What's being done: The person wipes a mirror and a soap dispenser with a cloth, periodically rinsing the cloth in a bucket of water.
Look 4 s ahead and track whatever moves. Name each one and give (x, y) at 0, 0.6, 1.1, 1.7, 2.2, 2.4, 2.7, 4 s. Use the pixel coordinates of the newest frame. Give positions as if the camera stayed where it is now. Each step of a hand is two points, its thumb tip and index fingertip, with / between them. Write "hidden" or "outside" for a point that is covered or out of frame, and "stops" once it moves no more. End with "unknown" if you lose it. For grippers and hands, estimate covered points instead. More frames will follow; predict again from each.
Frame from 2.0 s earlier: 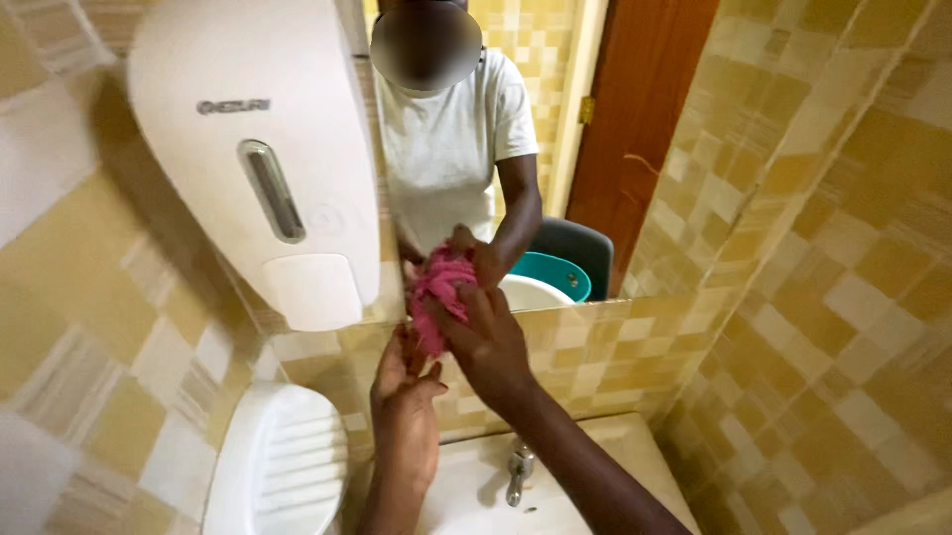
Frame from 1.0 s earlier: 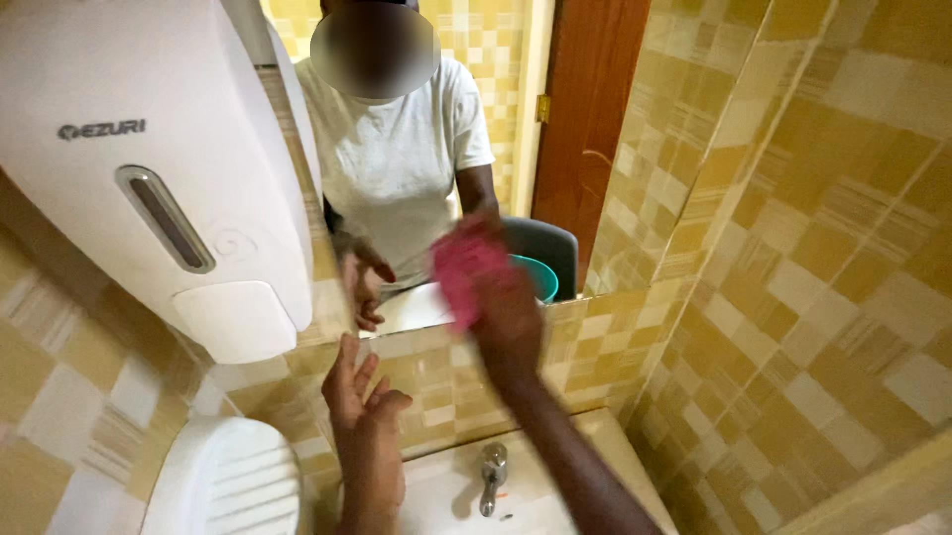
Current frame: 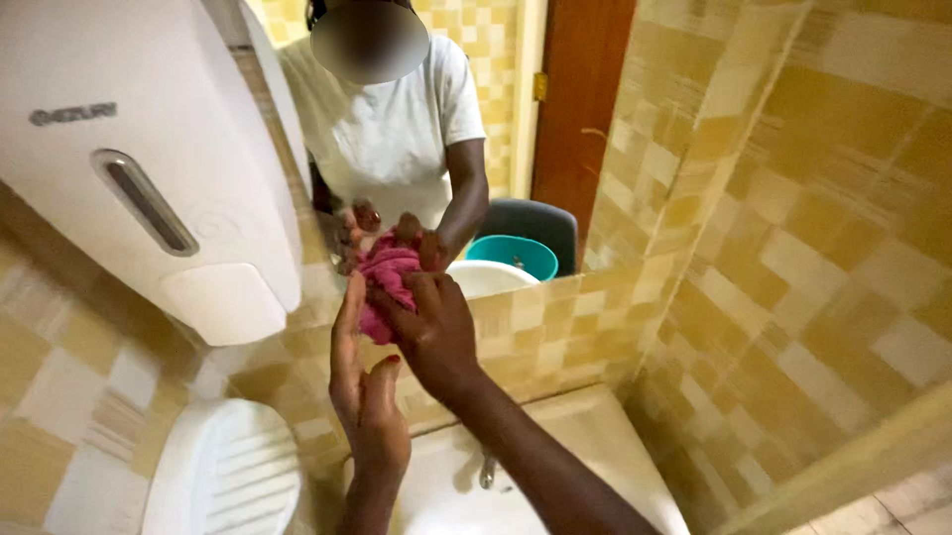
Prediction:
pink cloth: (390, 291) (566, 272) (565, 280) (588, 271) (544, 292) (466, 312) (530, 293) (476, 284)
left hand: (393, 367)/(356, 286) (521, 367)/(522, 278) (527, 359)/(529, 278) (471, 379)/(463, 299) (416, 399)/(403, 321) (414, 399)/(396, 319) (408, 404)/(394, 321) (367, 415)/(346, 345)
right hand: (384, 316)/(372, 285) (540, 296)/(555, 274) (552, 301)/(570, 281) (566, 292)/(584, 279) (526, 302)/(551, 286) (476, 325)/(495, 302) (526, 297)/(546, 287) (470, 300)/(483, 279)

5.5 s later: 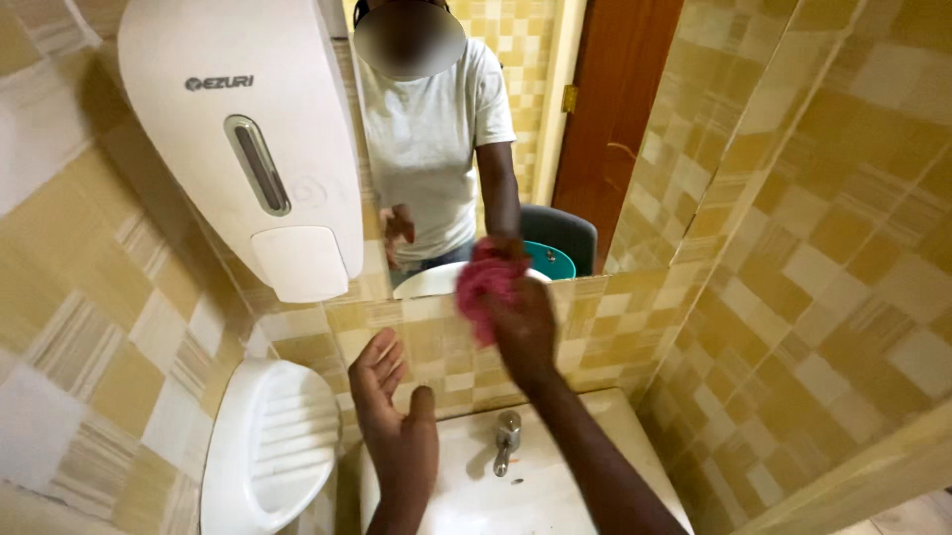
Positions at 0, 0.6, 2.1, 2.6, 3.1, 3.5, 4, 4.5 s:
pink cloth: (489, 294) (682, 224) (467, 293) (514, 411) (565, 466) (596, 516) (557, 477) (549, 415)
left hand: (421, 392)/(388, 336) (486, 372)/(468, 300) (418, 392)/(395, 344) (491, 431)/(456, 377) (541, 462)/(514, 426) outside/(549, 511) (553, 497)/(533, 469) (491, 424)/(480, 403)
right hand: (486, 302)/(480, 301) (692, 224)/(711, 210) (468, 282)/(459, 263) (545, 402)/(531, 388) (604, 459)/(603, 436) (633, 483)/(631, 458) (582, 479)/(599, 418) (566, 425)/(569, 387)

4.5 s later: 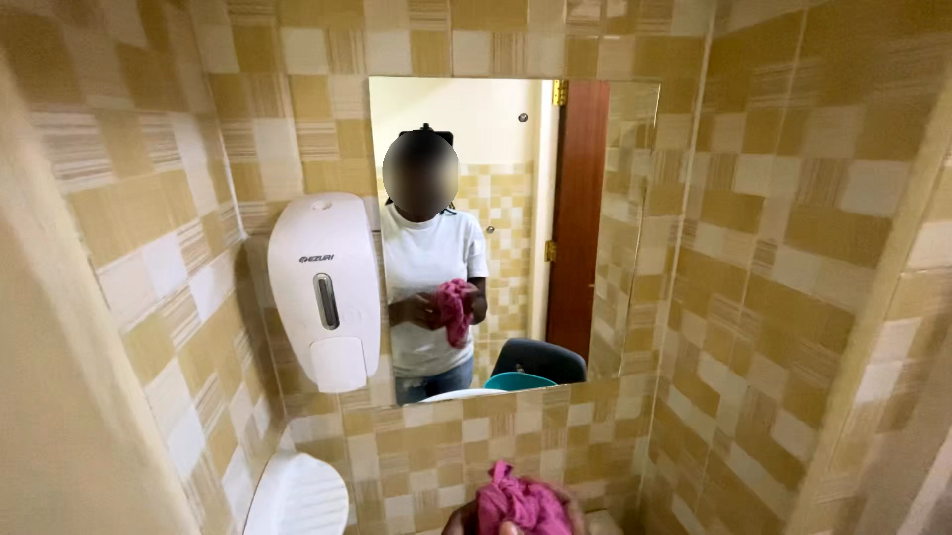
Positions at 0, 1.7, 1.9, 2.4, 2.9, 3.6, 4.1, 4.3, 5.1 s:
pink cloth: (518, 502) (392, 199) (402, 226) (412, 321) (480, 408) (664, 93) (652, 209) (664, 240) (636, 310)
left hand: (465, 503)/(457, 487) (421, 508)/(403, 472) (408, 522)/(395, 482) (381, 505)/(364, 450) (419, 437)/(402, 394) (637, 207)/(647, 144) (641, 238)/(644, 191) (642, 249)/(643, 198) (608, 353)/(620, 310)
right hand: (534, 516)/(539, 483) (387, 222)/(362, 206) (390, 246)/(367, 229) (402, 357)/(370, 343) (482, 407)/(478, 405) (683, 67)/(688, 51) (634, 219)/(630, 208) (652, 239)/(650, 227) (625, 317)/(643, 304)

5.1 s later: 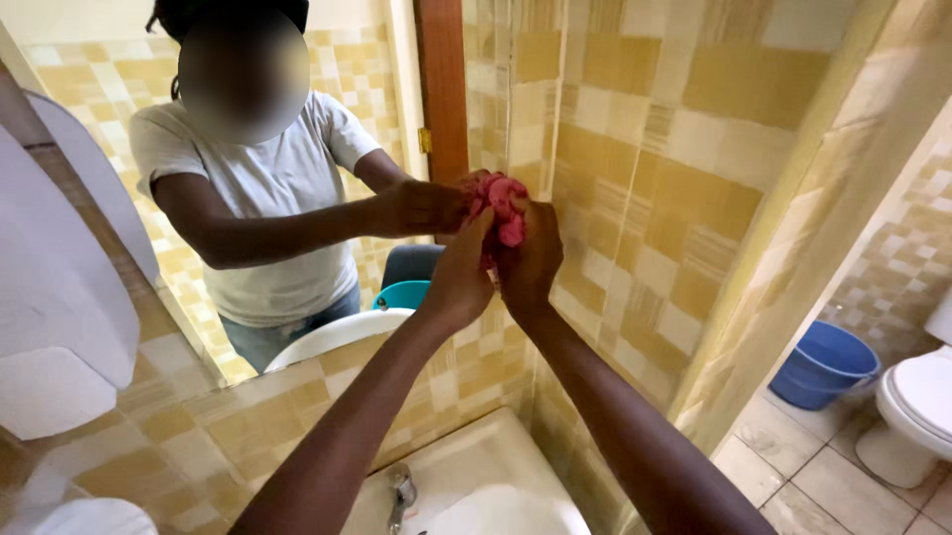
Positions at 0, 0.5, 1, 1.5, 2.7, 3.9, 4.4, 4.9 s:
pink cloth: (506, 213) (486, 313) (387, 347) (300, 358) outside outside outside outside
left hand: (479, 269)/(487, 214) (410, 381)/(416, 319) (312, 452)/(295, 393) (250, 522)/(210, 461) outside outside outside outside
right hand: (494, 223)/(513, 203) (492, 302)/(508, 296) (390, 327)/(393, 324) (302, 373)/(335, 354) outside outside outside outside

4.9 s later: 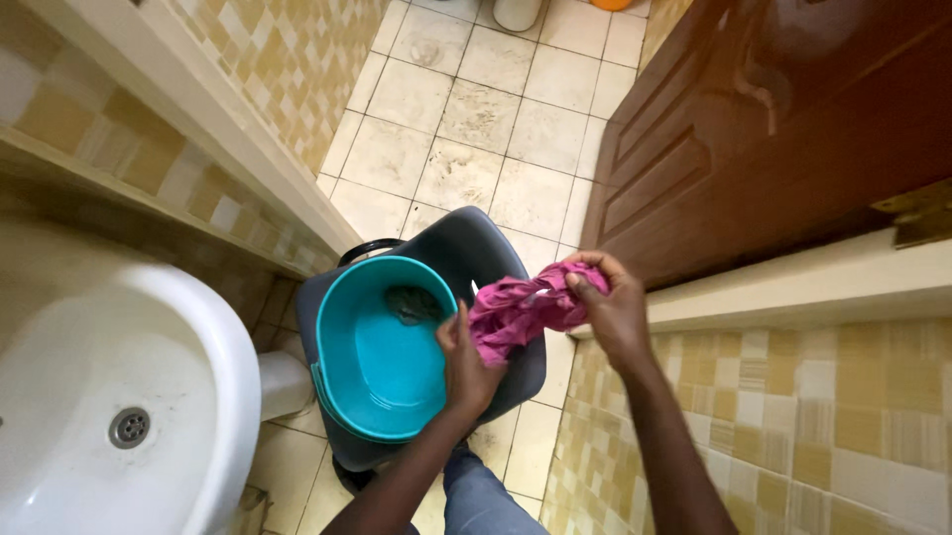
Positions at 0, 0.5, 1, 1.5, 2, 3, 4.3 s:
pink cloth: (530, 308) (588, 285) (576, 271) (496, 337) (516, 350) hidden hidden
left hand: (509, 360)/(460, 302) (541, 268)/(548, 253) (548, 248)/(553, 224) (514, 351)/(502, 307) (520, 410)/(514, 371) outside unknown
right hand: (571, 278)/(565, 270) (624, 278)/(631, 246) (591, 276)/(596, 248) (531, 327)/(515, 297) (546, 341)/(523, 317) (256, 430)/(241, 413) unknown

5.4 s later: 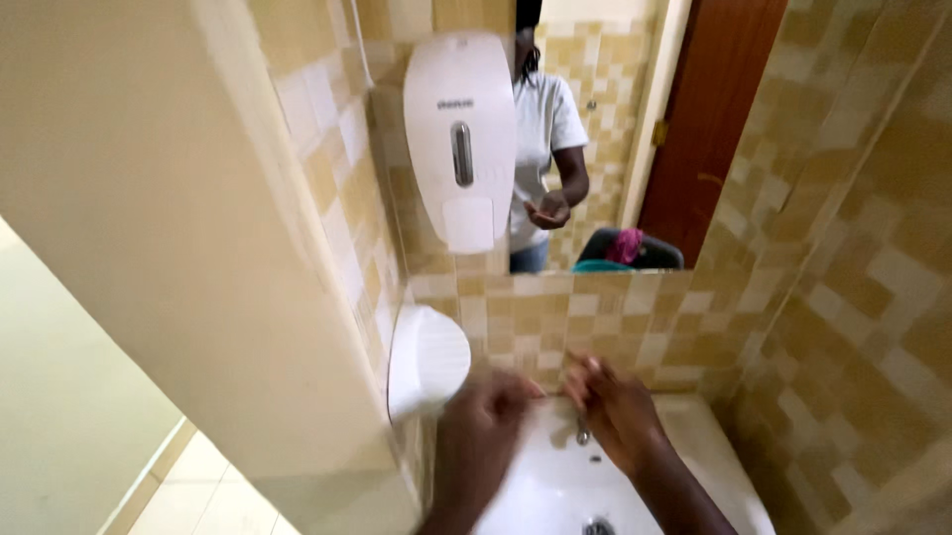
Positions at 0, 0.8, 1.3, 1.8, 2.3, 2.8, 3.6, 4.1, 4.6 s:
left hand: (523, 394)/(517, 400) outside outside outside outside outside outside outside outside
right hand: (599, 365)/(580, 367) outside outside outside outside outside outside outside outside

